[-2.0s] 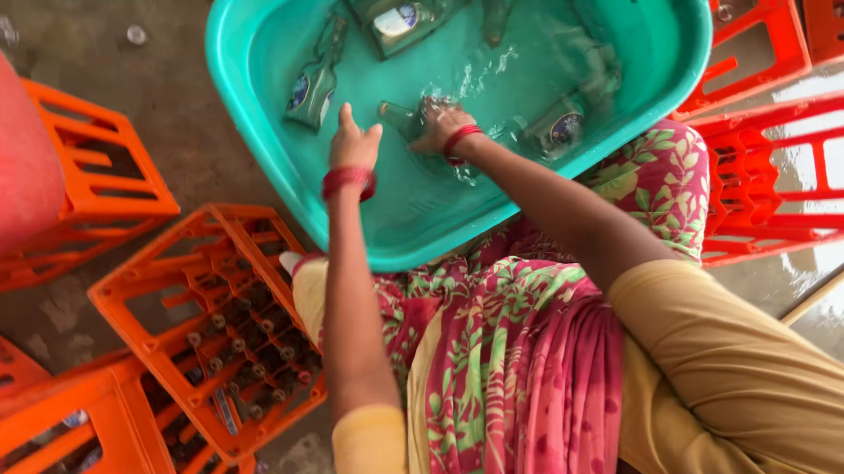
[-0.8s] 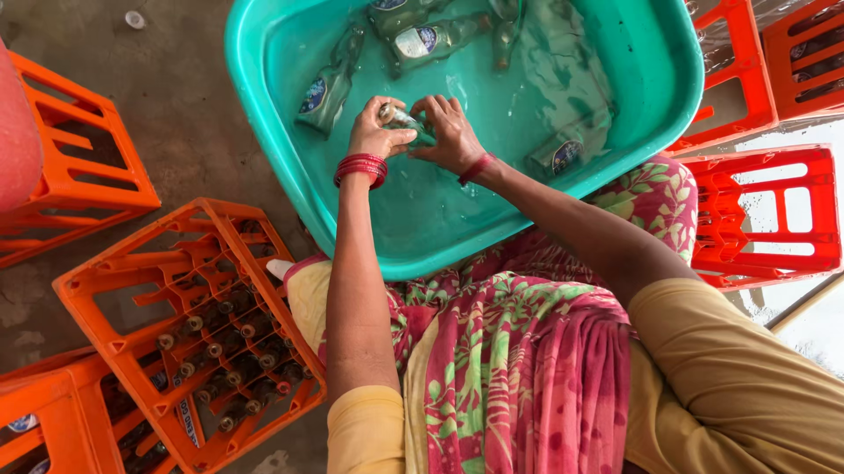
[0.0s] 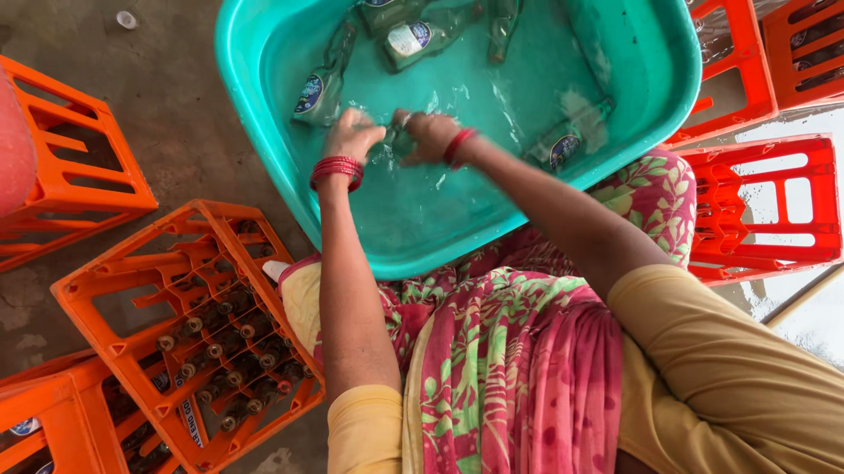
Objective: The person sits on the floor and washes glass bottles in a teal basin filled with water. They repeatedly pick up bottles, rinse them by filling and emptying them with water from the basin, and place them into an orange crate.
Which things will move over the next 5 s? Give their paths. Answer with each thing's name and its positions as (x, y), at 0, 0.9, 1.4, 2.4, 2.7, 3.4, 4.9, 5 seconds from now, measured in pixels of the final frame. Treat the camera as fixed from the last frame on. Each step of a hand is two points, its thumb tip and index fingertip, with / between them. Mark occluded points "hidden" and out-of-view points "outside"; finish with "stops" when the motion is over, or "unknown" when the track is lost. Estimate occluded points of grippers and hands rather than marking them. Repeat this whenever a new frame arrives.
clear glass bottle with label: (396, 138) (419, 153) (403, 147) (449, 55) (427, 50) (516, 23) (437, 31) (448, 33)
left hand: (380, 134)/(368, 129) (405, 176)/(396, 153) (373, 149)/(378, 148) (464, 135)/(446, 77) (492, 112)/(420, 72) (384, 92)/(376, 66) (503, 113)/(432, 62) (506, 121)/(433, 65)
right hand: (405, 165)/(399, 120) (430, 157)/(410, 138) (406, 173)/(396, 141) (445, 67)/(443, 21) (410, 74)/(418, 24) (488, 39)/outside (409, 44)/outside (417, 43)/outside

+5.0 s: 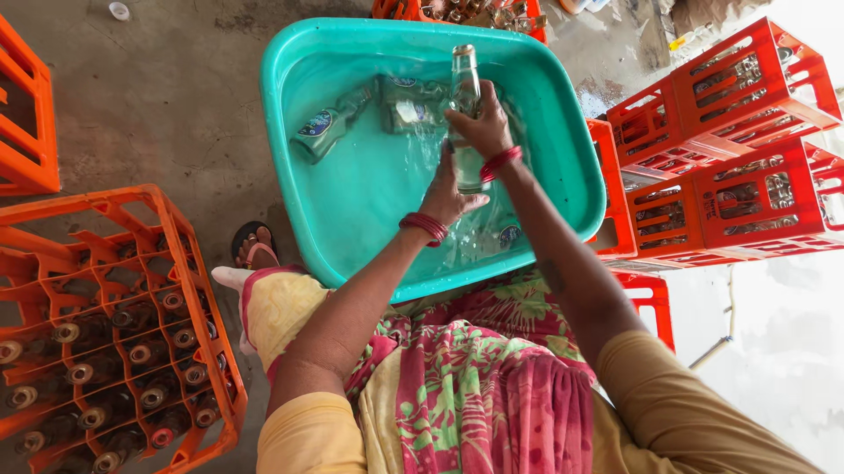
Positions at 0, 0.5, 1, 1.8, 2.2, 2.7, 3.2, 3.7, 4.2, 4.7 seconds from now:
clear glass bottle with label: (467, 121) (519, 154) (533, 159) (549, 147) (554, 148) (555, 147) (554, 149) (550, 150) stops
left hand: (484, 197)/(447, 138) (373, 113)/(380, 94) (378, 117)/(383, 96) (380, 120)/(386, 103) (381, 118)/(389, 103) stops
right hand: (448, 117)/(465, 88) (496, 145)/(483, 131) (508, 150)/(496, 134) (523, 143)/(511, 133) (527, 143)/(513, 133) (527, 143)/(514, 128) (523, 147)/(514, 136) (514, 151)/(507, 140) stops

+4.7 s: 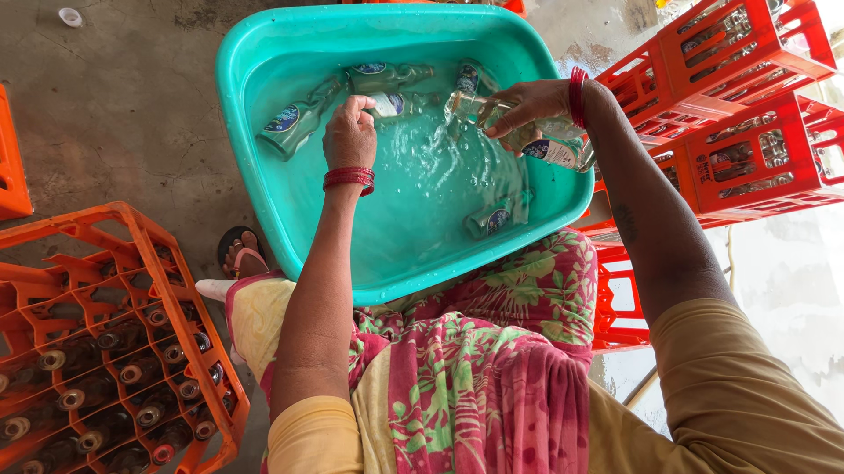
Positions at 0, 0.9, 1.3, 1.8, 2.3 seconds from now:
clear glass bottle with label: (526, 133) (524, 129) (519, 130) (510, 134) (488, 135)
right hand: (491, 139)/(484, 124) (486, 134)/(488, 130) (482, 139)/(487, 136) (472, 150)/(479, 141) (461, 162)/(454, 119)

